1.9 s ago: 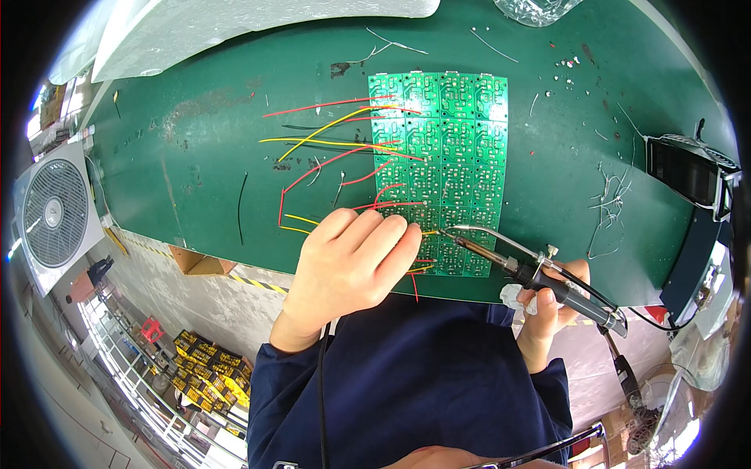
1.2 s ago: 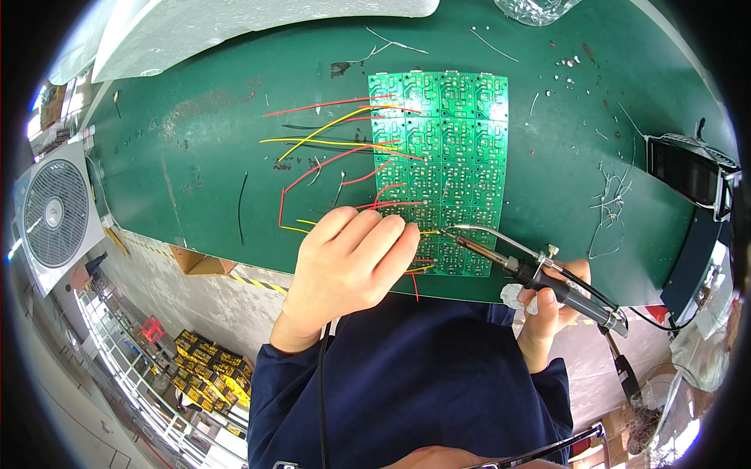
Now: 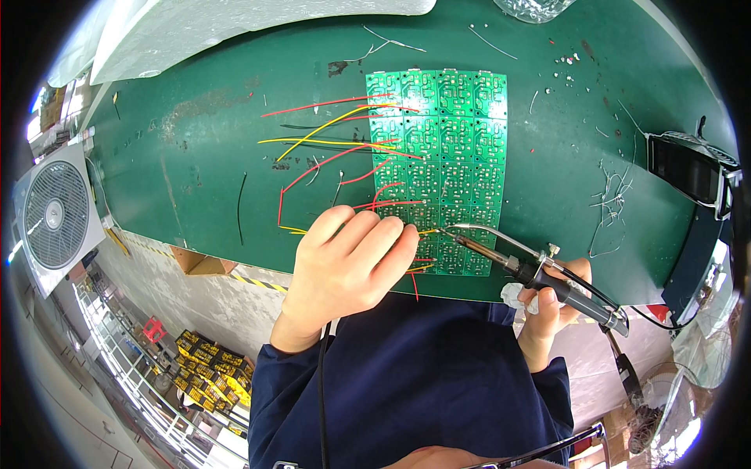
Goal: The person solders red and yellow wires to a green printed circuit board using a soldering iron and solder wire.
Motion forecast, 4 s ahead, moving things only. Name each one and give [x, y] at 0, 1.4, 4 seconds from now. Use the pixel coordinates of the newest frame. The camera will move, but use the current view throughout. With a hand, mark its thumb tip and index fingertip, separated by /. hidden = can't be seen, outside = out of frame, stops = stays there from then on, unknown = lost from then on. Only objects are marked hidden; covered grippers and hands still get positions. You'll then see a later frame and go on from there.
black soldering iron with solder feed tube: [537, 277] [572, 308] [559, 311]
yellow wire: [425, 231] [506, 258] [512, 239]
left hand: [396, 240]/[405, 235] [482, 269]/[489, 268] [496, 251]/[498, 253]
right hand: [543, 291]/[554, 274] [582, 327]/[578, 311] [547, 324]/[567, 309]

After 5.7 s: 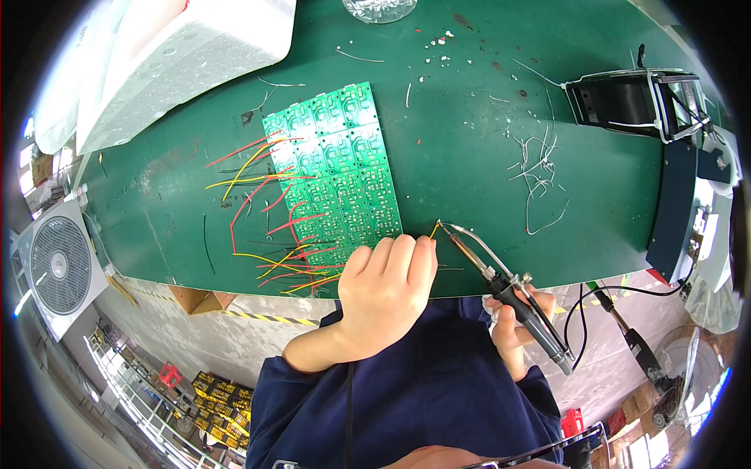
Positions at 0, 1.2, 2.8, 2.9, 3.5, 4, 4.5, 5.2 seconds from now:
black soldering iron with solder feed tube: [512, 298] [509, 298] [502, 301] [501, 301] [498, 302] [503, 302] [505, 302] [561, 294]
yellow wire: [433, 232] [434, 233] [433, 232] [433, 232] [437, 242] [430, 231] [431, 233] [483, 202]
left hand: [422, 247]/[421, 249] [422, 249]/[422, 248] [422, 246]/[422, 248] [422, 246]/[423, 247] [423, 252]/[418, 259] [417, 247]/[416, 246] [414, 248]/[414, 246] [471, 231]/[472, 198]
right hand: [501, 310]/[518, 293] [495, 312]/[521, 295] [498, 312]/[516, 300] [497, 311]/[515, 300] [492, 310]/[511, 300] [496, 315]/[514, 301] [497, 313]/[515, 301] [571, 318]/[572, 300]

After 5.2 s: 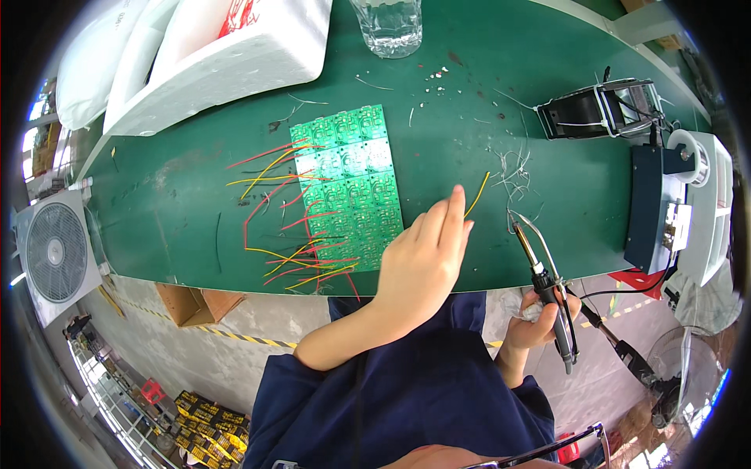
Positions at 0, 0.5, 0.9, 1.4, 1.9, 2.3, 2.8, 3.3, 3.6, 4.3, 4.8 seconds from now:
black soldering iron with solder feed tube: [546, 288] [549, 262] [557, 253] [554, 246] [546, 238] [542, 247] [542, 249] [540, 252] [540, 248] [546, 233] [543, 243]
yellow wire: [473, 205] [461, 221] stops
yellow wire: hidden hidden hidden hidden hidden hidden hidden hidden hidden [200, 219] [279, 262]
left hand: [463, 229]/[464, 200] [274, 267]/[269, 271] [247, 244]/[242, 244] [238, 239]/[237, 241] [195, 226]/[196, 228] outside outside outside outside [202, 226]/[199, 214] [278, 266]/[283, 258]
right hand: [556, 307]/[556, 294] [563, 271]/[557, 257] [576, 263]/[565, 247] [576, 259]/[565, 245] [562, 244]/[553, 234] [561, 255]/[551, 246] [563, 260]/[550, 250] [562, 259]/[549, 249] [562, 255]/[549, 245] [567, 241]/[558, 230] [562, 252]/[551, 238]

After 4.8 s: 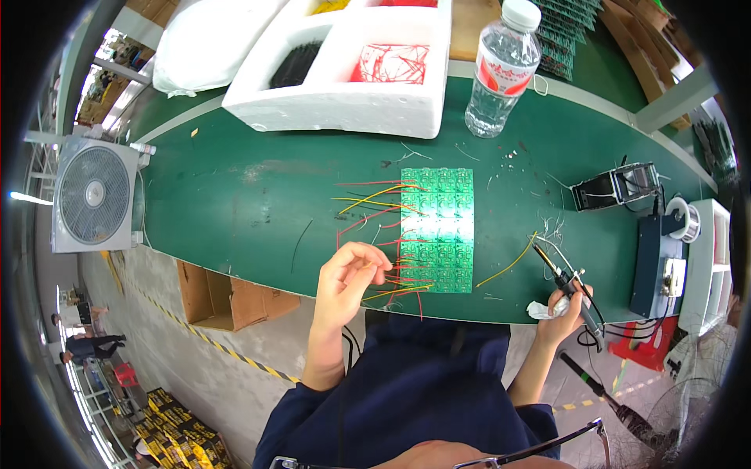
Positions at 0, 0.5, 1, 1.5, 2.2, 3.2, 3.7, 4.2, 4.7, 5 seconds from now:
black soldering iron with solder feed tube: [567, 287] [524, 300] [516, 303] [507, 303] [503, 304] stops
yellow wire: [378, 264] [408, 256] [414, 264] [422, 266] stops
left hand: [376, 267]/[382, 260] [399, 263]/[401, 256] [404, 267]/[404, 262] [407, 271]/[412, 265] stops
right hand: [581, 293]/[573, 284] [520, 306]/[530, 296] [516, 306]/[525, 299] [507, 307]/[519, 300] [504, 308]/[514, 305] [500, 307]/[511, 304] [500, 307]/[511, 304] [502, 307]/[512, 302] stops

